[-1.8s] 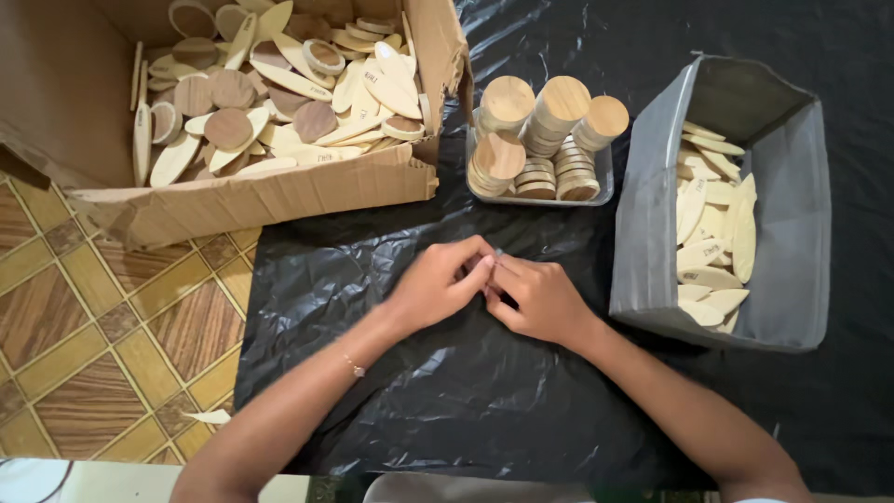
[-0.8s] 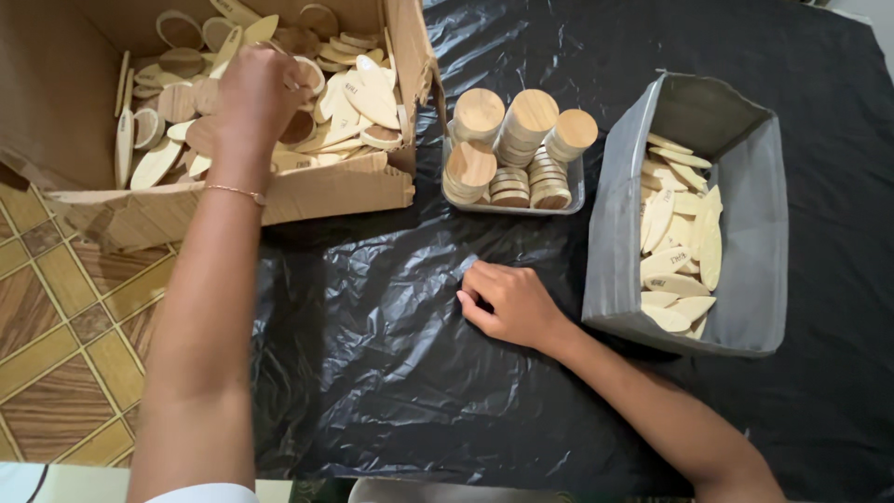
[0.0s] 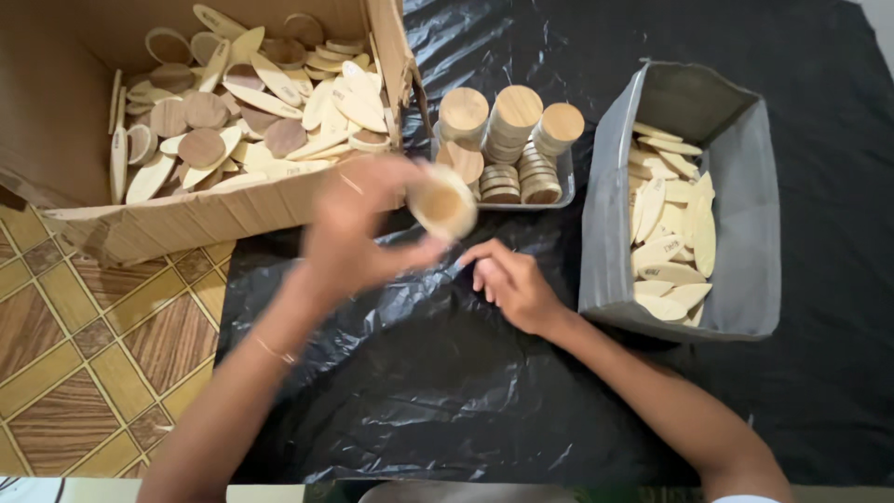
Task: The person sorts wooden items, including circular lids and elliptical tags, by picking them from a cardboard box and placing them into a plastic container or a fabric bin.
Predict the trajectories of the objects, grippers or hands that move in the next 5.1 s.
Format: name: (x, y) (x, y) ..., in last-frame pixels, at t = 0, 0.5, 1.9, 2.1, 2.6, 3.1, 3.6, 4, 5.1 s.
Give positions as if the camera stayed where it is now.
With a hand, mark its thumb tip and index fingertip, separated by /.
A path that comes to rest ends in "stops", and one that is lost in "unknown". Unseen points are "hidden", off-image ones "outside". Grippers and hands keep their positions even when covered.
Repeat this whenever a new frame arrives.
round wooden lid: (441, 203) (475, 239) (473, 249) (471, 251) (471, 254) (469, 254) (467, 249) (465, 256) (462, 247)
left hand: (439, 217)/(416, 174) (458, 247)/(465, 225) (461, 253)/(464, 245) (463, 256)/(463, 248) (465, 256)/(462, 251) (465, 251)/(463, 253) (462, 241)/(467, 228) (464, 246)/(465, 237) (470, 264)/(465, 224)
right hand: (479, 262)/(464, 264) (490, 243)/(479, 254) (480, 247)/(473, 246) (477, 251)/(471, 246) (475, 253)/(469, 250) (471, 257)/(465, 249) (463, 276)/(470, 236) (468, 263)/(467, 241) (484, 247)/(479, 240)

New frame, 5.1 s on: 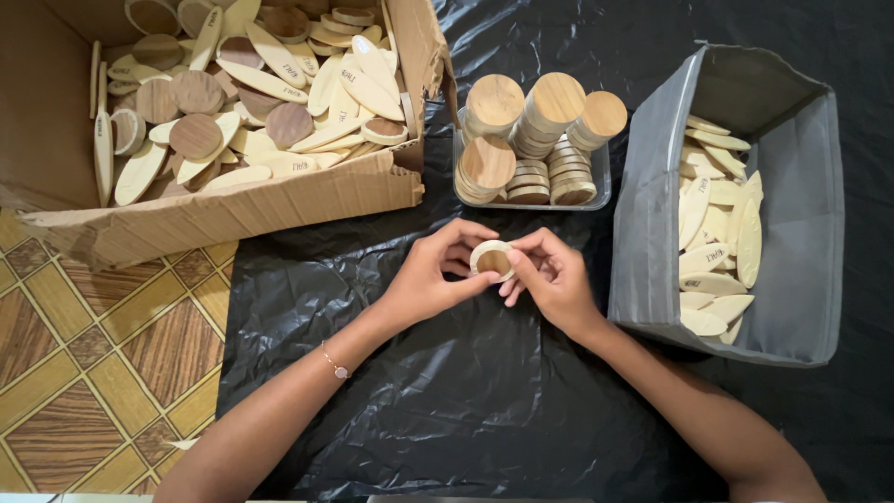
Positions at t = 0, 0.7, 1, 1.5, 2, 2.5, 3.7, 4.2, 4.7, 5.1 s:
round wooden lid: (492, 261) (493, 266) (493, 266) (489, 278) (492, 268) (484, 267) (502, 274) (580, 220) (611, 118) (603, 116)
left hand: (500, 280)/(495, 234) (495, 281)/(497, 237) (490, 269)/(494, 233) (495, 260)/(498, 244) (498, 263)/(499, 251) (487, 253)/(489, 248) (490, 265)/(504, 243) (493, 285)/(505, 287) (484, 287)/(498, 295) (481, 288)/(496, 295)
right hand: (513, 256)/(506, 247) (505, 264)/(508, 254) (505, 265)/(508, 255) (501, 271)/(503, 262) (508, 267)/(509, 258) (483, 299)/(491, 238) (485, 304)/(513, 248) (553, 251)/(593, 185) (590, 159)/(601, 97) (580, 155)/(589, 96)

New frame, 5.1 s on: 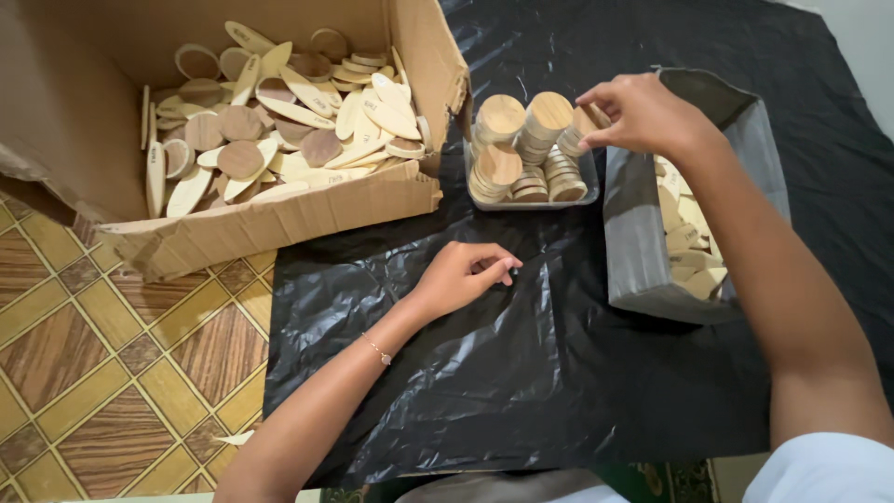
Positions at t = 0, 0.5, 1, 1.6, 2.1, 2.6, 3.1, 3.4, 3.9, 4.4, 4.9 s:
elliptical wooden tag: (391, 115) (391, 115) (391, 115) (391, 115) (391, 115) (391, 115) (391, 115) (391, 115) (364, 97) (444, 166) (504, 239)
left hand: (508, 260)/(520, 268) (508, 260)/(518, 269) (509, 260)/(519, 269) (508, 259)/(520, 267) (498, 244)/(515, 248) (518, 261)/(520, 243) (357, 117)/(365, 91) (369, 120)/(416, 79) (368, 132)/(369, 114) (423, 161)/(437, 148) (516, 240)/(526, 235)
right hand: (578, 149)/(579, 103) (577, 149)/(569, 112) (576, 149)/(572, 116) (599, 176)/(618, 95) (492, 292)/(500, 288) (495, 285)/(511, 281) (503, 281)/(496, 278) (505, 280)/(497, 277) (503, 278)/(495, 275) (501, 276)/(494, 272) (541, 225)/(518, 219)

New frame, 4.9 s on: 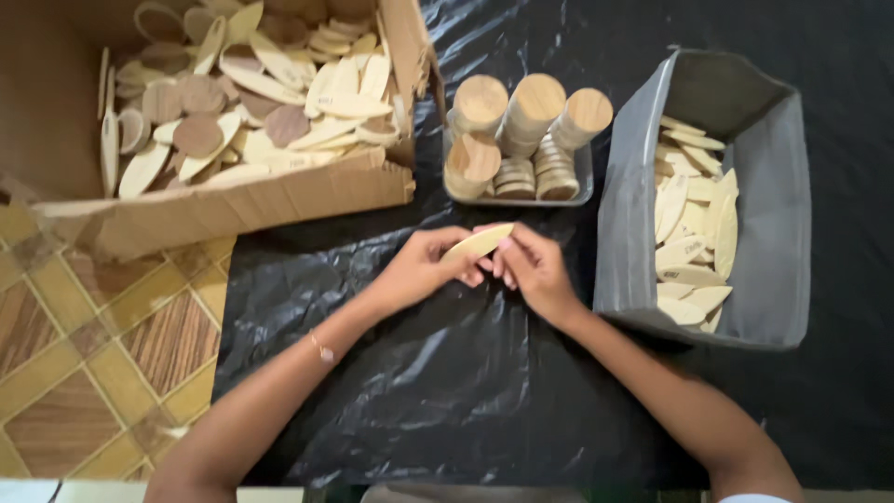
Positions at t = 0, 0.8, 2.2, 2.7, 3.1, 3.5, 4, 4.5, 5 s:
elliptical wooden tag: (478, 243) (474, 252) (496, 240) (489, 249) (498, 242) (467, 259) (635, 209) (704, 298) (704, 298)
left hand: (479, 252)/(492, 246) (477, 262)/(482, 255) (469, 242)/(485, 247) (483, 259)/(478, 264) (469, 237)/(469, 270) (437, 210)/(436, 261) (439, 213)/(452, 261) (441, 218)/(456, 261) (472, 244)/(465, 271)
right hand: (510, 236)/(487, 226) (498, 246)/(488, 242) (511, 230)/(505, 244) (513, 234)/(506, 257) (542, 221)/(517, 255) (489, 279)/(494, 315) (591, 246)/(563, 297) (671, 212)/(637, 223) (539, 236)/(532, 269)

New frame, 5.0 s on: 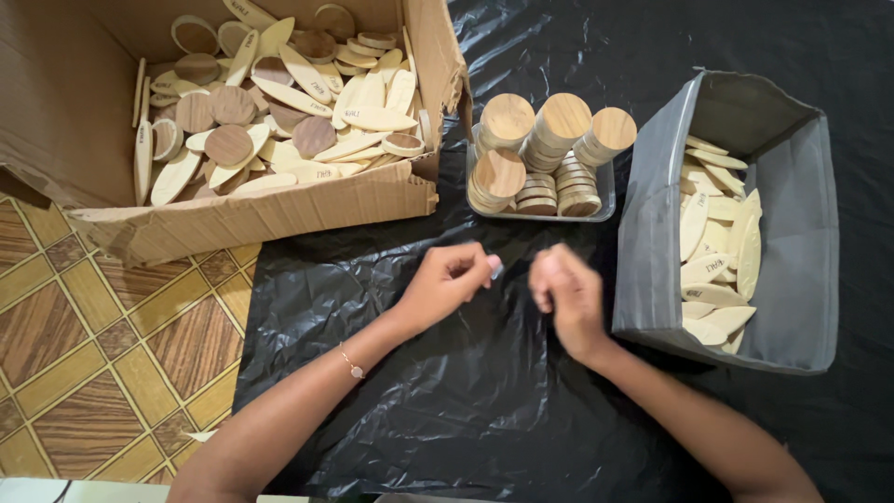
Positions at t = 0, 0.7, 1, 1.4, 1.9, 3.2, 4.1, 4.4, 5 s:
elliptical wooden tag: (379, 119) (379, 119) (379, 119) (377, 120) (369, 104) (517, 255) (521, 259) (524, 262) (514, 249)
left hand: (493, 256)/(486, 282) (487, 257)/(468, 273) (369, 110)/(376, 103) (350, 127)/(362, 119) (357, 130)/(360, 118) (491, 262)/(503, 251) (497, 273)/(510, 267) (497, 275)/(511, 270) (490, 263)/(505, 258)
right hand: (561, 251)/(553, 283) (504, 275)/(509, 313) (499, 280)/(512, 312) (497, 278)/(508, 311) (496, 280)/(506, 313) (516, 259)/(509, 249) (517, 265)/(509, 257) (517, 263)/(508, 255) (526, 261)/(508, 233)

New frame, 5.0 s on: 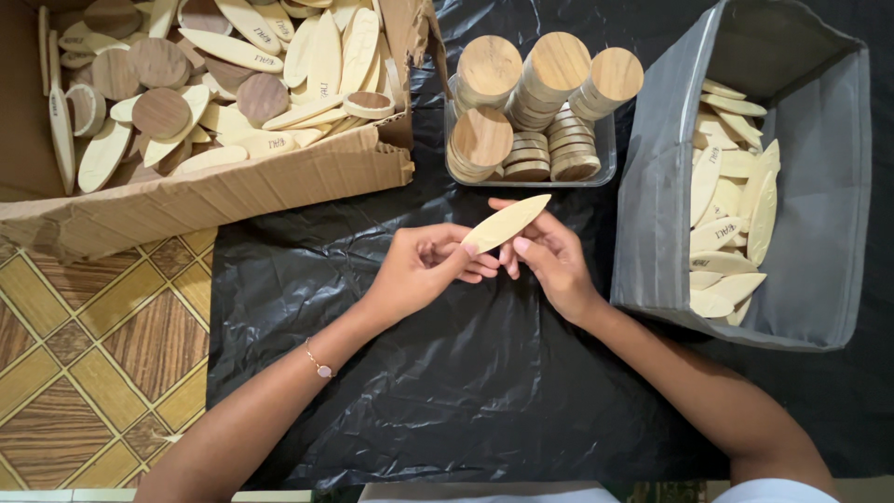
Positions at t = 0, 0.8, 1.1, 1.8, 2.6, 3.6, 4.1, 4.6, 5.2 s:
elliptical wooden tag: (504, 225) (510, 232) (514, 237) (520, 244) (517, 254) (513, 251) (489, 233) (480, 242) (706, 195)
left hand: (477, 245)/(494, 237) (481, 254)/(498, 247) (485, 258)/(500, 250) (487, 264)/(501, 257) (492, 267)/(496, 281) (490, 255)/(496, 261) (456, 215)/(469, 228) (450, 207)/(462, 203) (432, 201)/(470, 226)
right hand: (518, 240)/(497, 207) (543, 211)/(509, 236) (507, 240)/(500, 238) (500, 259)/(490, 233) (503, 249)/(484, 248) (543, 220)/(488, 237) (521, 229)/(512, 254) (513, 256)/(512, 288) (646, 221)/(620, 227)

